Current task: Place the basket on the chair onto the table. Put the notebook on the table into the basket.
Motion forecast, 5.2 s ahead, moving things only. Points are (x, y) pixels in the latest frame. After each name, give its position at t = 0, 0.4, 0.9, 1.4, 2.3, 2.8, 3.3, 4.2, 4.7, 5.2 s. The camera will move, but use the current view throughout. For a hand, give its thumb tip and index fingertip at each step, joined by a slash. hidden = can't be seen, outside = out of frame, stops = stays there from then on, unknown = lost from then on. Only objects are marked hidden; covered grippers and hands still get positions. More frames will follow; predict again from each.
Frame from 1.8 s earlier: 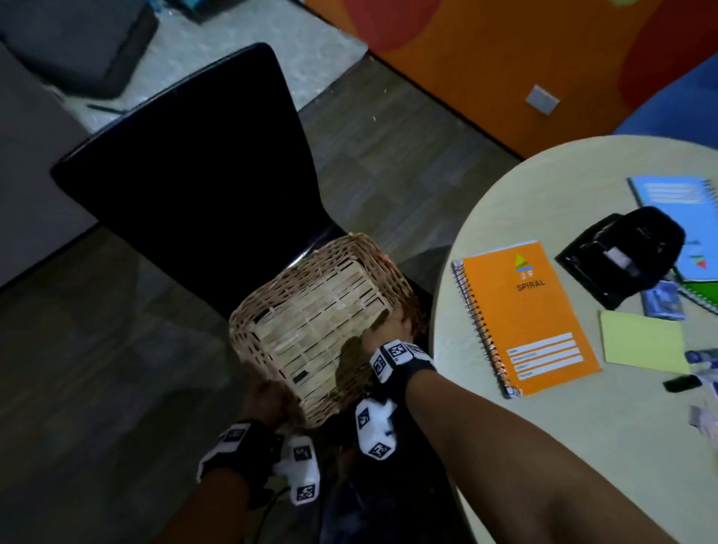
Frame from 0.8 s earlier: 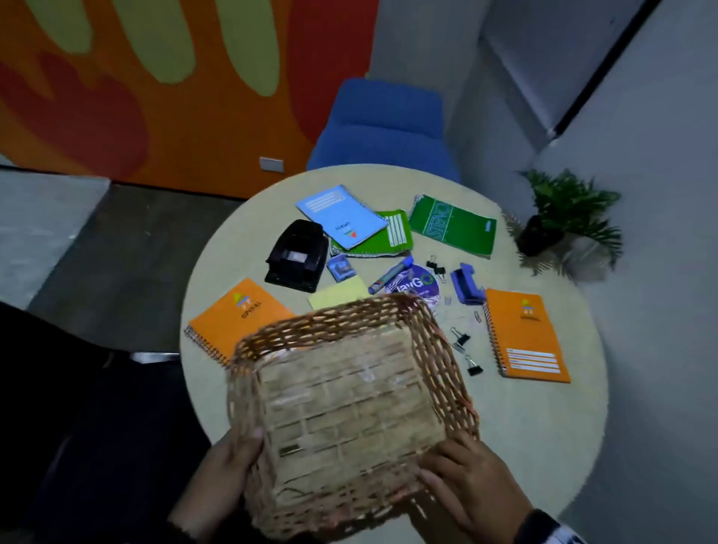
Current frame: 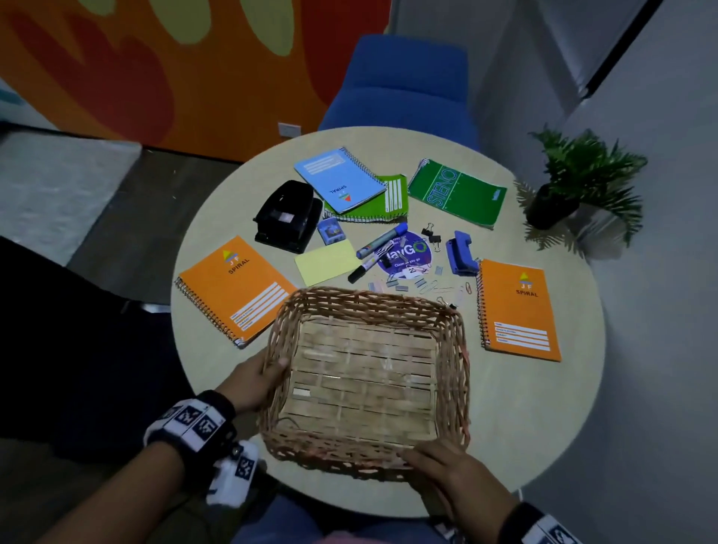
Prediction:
orange spiral notebook: (237, 289) (237, 289) (221, 283) (259, 271) (333, 366) (333, 357) (333, 357) hidden hidden hidden
orange spiral notebook: (518, 310) (518, 310) (518, 310) (518, 310) (518, 310) (510, 309) (523, 308) (336, 381) (327, 407) (327, 407)
left hand: (288, 355)/(289, 355) (206, 314)/(206, 333) (212, 302)/(212, 310) (207, 272)/(218, 265) (346, 407)/(328, 398) (508, 294)/(511, 295) (527, 314)/(526, 312) (291, 359)/(287, 358) (413, 246)/(401, 260) (418, 188)/(412, 189)
right hand: (418, 469)/(403, 461) (320, 278)/(319, 270) (256, 296)/(265, 295) (300, 275)/(301, 268) (370, 368)/(382, 377) (535, 331)/(542, 336) (541, 322)/(546, 327) (370, 369)/(380, 366) (444, 231)/(444, 245) (495, 216)/(493, 221)

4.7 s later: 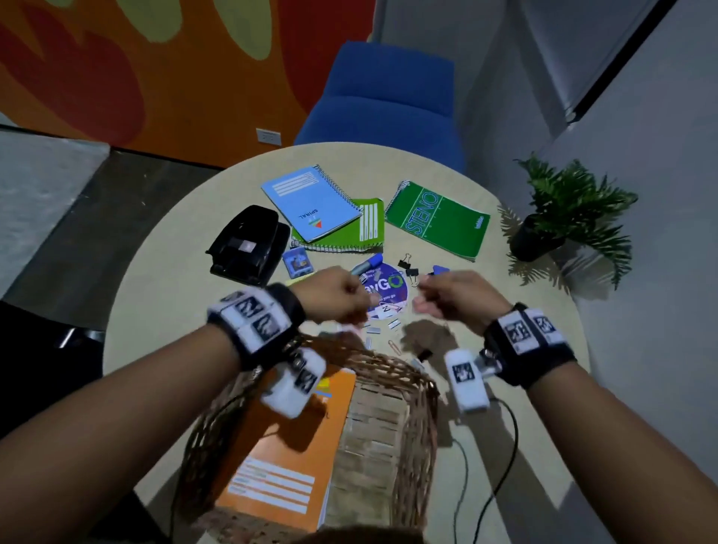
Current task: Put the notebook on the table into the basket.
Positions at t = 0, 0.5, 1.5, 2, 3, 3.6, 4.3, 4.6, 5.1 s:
dark green steno pad: (438, 221) (444, 219) (461, 229) (297, 404) (261, 514) stops
light blue spiral notebook: (311, 203) (311, 203) (311, 203) (311, 203) (311, 203) (322, 204) (332, 358) (302, 412) (303, 425)
left hand: (381, 300)/(368, 316) (396, 216)/(390, 216) (418, 222)/(405, 223) (255, 401)/(264, 350) (291, 223)/(296, 226) (321, 216)/(318, 226) (262, 354)/(273, 342) (226, 448)/(233, 439) (238, 489)/(256, 439)
right hand: (419, 278)/(419, 293) (478, 249)/(476, 255) (439, 257)/(442, 255) (365, 427)/(363, 401) (357, 230)/(355, 228) (359, 209)/(357, 206) (356, 264)/(338, 263) (281, 326)/(262, 327) (303, 452)/(281, 420)

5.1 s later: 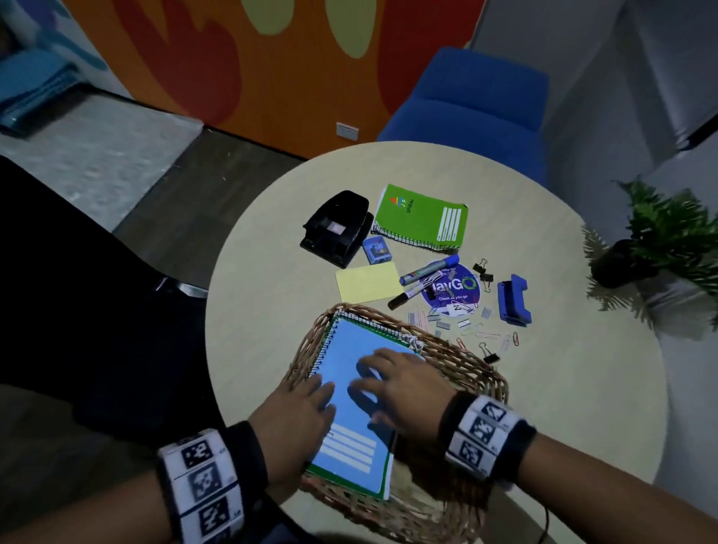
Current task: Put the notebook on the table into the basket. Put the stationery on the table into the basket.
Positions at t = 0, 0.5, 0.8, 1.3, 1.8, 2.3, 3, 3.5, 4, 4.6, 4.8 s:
lime green spiral notebook: (421, 218) (421, 218) (426, 214) (424, 185) (383, 304) (347, 402) (352, 395) stops
yellow sticky note pad: (369, 283) (369, 283) (369, 283) (369, 283) (369, 283) (369, 283) (369, 283) (375, 283) (369, 247) (438, 462) (431, 467)
small blue hole punch: (514, 301) (514, 301) (514, 301) (514, 301) (514, 301) (514, 301) (514, 301) (512, 297) (533, 292) (461, 381) (439, 393)
left hand: (316, 438)/(333, 399) (368, 278)/(372, 274) (399, 219)/(398, 222) (412, 201)/(393, 181) (352, 276)/(357, 269) (307, 390)/(327, 339) (344, 270)/(339, 273) (356, 293)/(341, 270) (338, 232)/(347, 230) (412, 481)/(409, 457) (401, 472)/(403, 437)
right hand: (374, 420)/(357, 387) (420, 281)/(415, 264) (452, 234)/(464, 224) (460, 200)/(454, 190) (449, 263)/(448, 250) (385, 367)/(391, 337) (466, 302)/(473, 292) (507, 299)/(518, 310) (532, 306)/(536, 303) (472, 412)/(479, 395) (453, 424)/(468, 417)

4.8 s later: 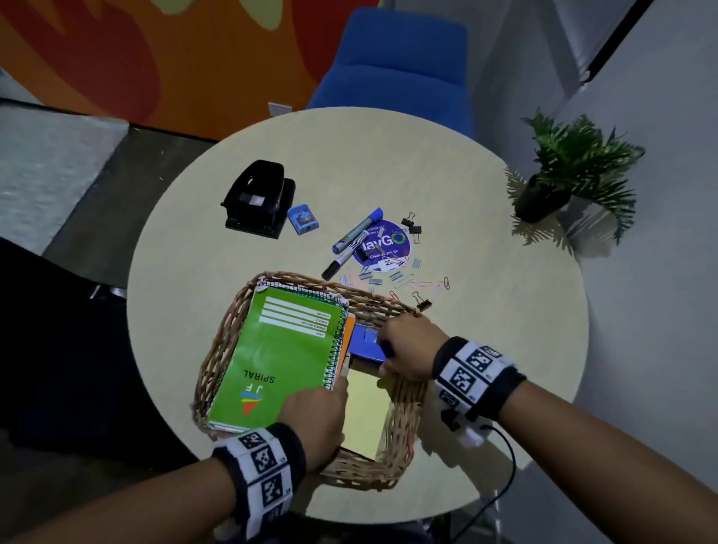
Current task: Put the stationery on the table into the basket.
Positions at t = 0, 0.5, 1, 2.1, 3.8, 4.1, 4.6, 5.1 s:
yellow sticky note pad: (366, 413) (369, 409) (359, 386) stops
small blue box: (302, 219) (302, 219) (309, 223) (359, 419) (345, 422) stops
blue-capped marker: (358, 230) (358, 230) (358, 230) (381, 201) (368, 395) stops
black-capped white marker: (344, 256) (344, 256) (344, 256) (344, 256) (348, 250) (380, 285) (391, 400) (388, 419)
black binder clip: hidden hidden hidden hidden hidden (432, 328) (434, 335) (450, 319)
left hand: (336, 422)/(337, 390) (338, 421)/(349, 426) (310, 216)/(310, 195) (343, 408)/(365, 386) (344, 261)/(337, 252) (394, 268)/(384, 256) (399, 420)/(389, 394) (350, 379)/(362, 369)
right hand: (380, 369)/(392, 359) (375, 353)/(384, 342) (376, 246)/(373, 238) (391, 223)/(394, 217) (443, 391)/(461, 369) (450, 382)/(461, 368) (428, 337)/(435, 333) (441, 325)/(443, 318)

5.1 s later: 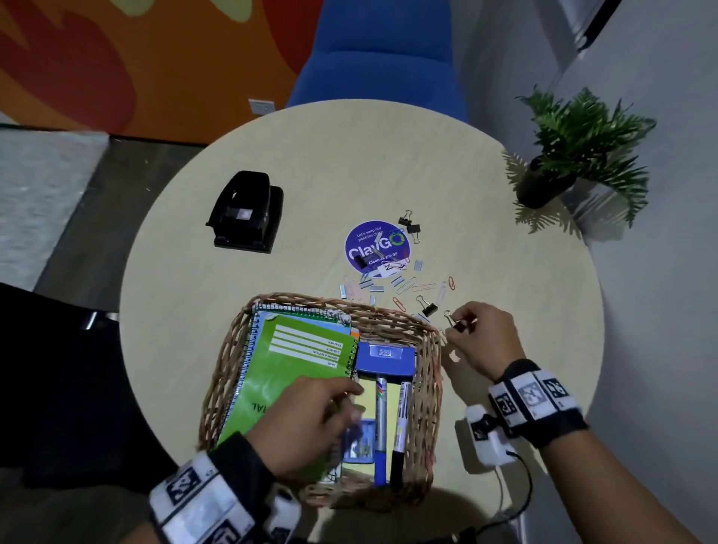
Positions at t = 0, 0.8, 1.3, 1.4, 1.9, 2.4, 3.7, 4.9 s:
black binder clip: (458, 324) (299, 398) stops
black binder clip: (429, 308) (429, 308) (428, 306) (429, 300) (349, 344) (284, 397) stops
strip of staples: (343, 290) (349, 281) (352, 276) (353, 275) (287, 413) stops
pale pink paper clip: hidden hidden hidden hidden (344, 284) (344, 284) (313, 303) (266, 412)
pale blue paper clip: hidden (420, 318) (420, 318) (420, 318) (420, 318) (420, 318) (388, 315) (282, 422)
left hand: (358, 407)/(369, 393) (346, 281)/(347, 278) (346, 285)/(352, 289) (347, 274)/(351, 276) (279, 341)/(291, 348) (329, 257)/(336, 258) (305, 293)/(308, 298) (355, 284)/(359, 283)
right hand: (449, 333)/(451, 325) (460, 309)/(453, 299) (425, 310)/(421, 305) (429, 307)/(423, 302) (351, 350)/(336, 336) (436, 297)/(431, 286) (382, 320)/(386, 319) (416, 316)/(415, 320)

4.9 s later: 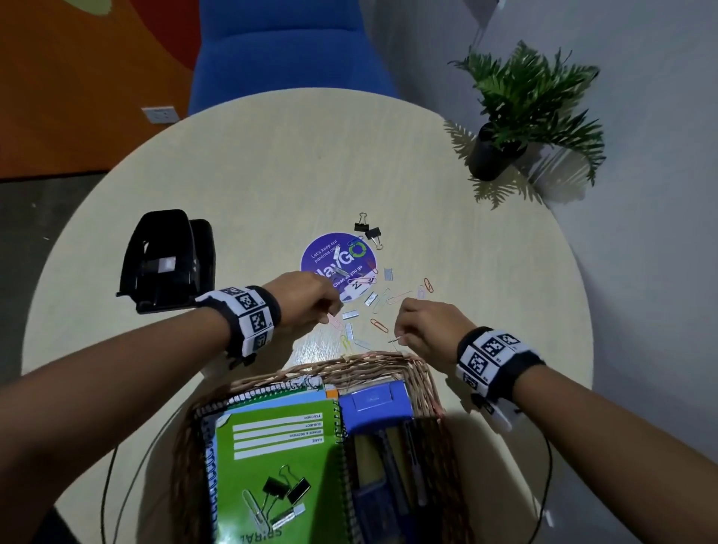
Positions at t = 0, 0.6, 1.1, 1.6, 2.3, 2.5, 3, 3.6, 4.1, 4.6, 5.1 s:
pink paper clip: (334, 322) (326, 309) (271, 499) (271, 499) (271, 499) (271, 499) (271, 499) (271, 499) (271, 499) hidden hidden
pink paper clip: (396, 339) (400, 305) (327, 417) (302, 477) stops
orange paper clip: (427, 285) (427, 285) (427, 285) (427, 285) (427, 284) (429, 286) hidden hidden (235, 512) hidden hidden
green paper clip: hidden hidden hidden hidden hidden hidden (323, 270) (314, 459) stops
left hand: (326, 316)/(329, 313) (310, 302)/(313, 306) (220, 501)/(243, 487) (205, 482)/(226, 421) (334, 297)/(312, 290) (332, 296)/(319, 290) (315, 271)/(311, 273) (261, 471)/(264, 454) (285, 319)/(279, 311) (343, 295)/(331, 295) (340, 290)/(328, 290)
right hand: (402, 337)/(402, 341) (404, 311)/(402, 315) (316, 448)/(309, 452) (348, 457)/(335, 440) (435, 284)/(436, 292) (440, 290)/(442, 297) (445, 312)/(454, 320) (358, 394)/(336, 401) (422, 323)/(413, 311) (415, 304)/(437, 311) (421, 303)/(429, 312)

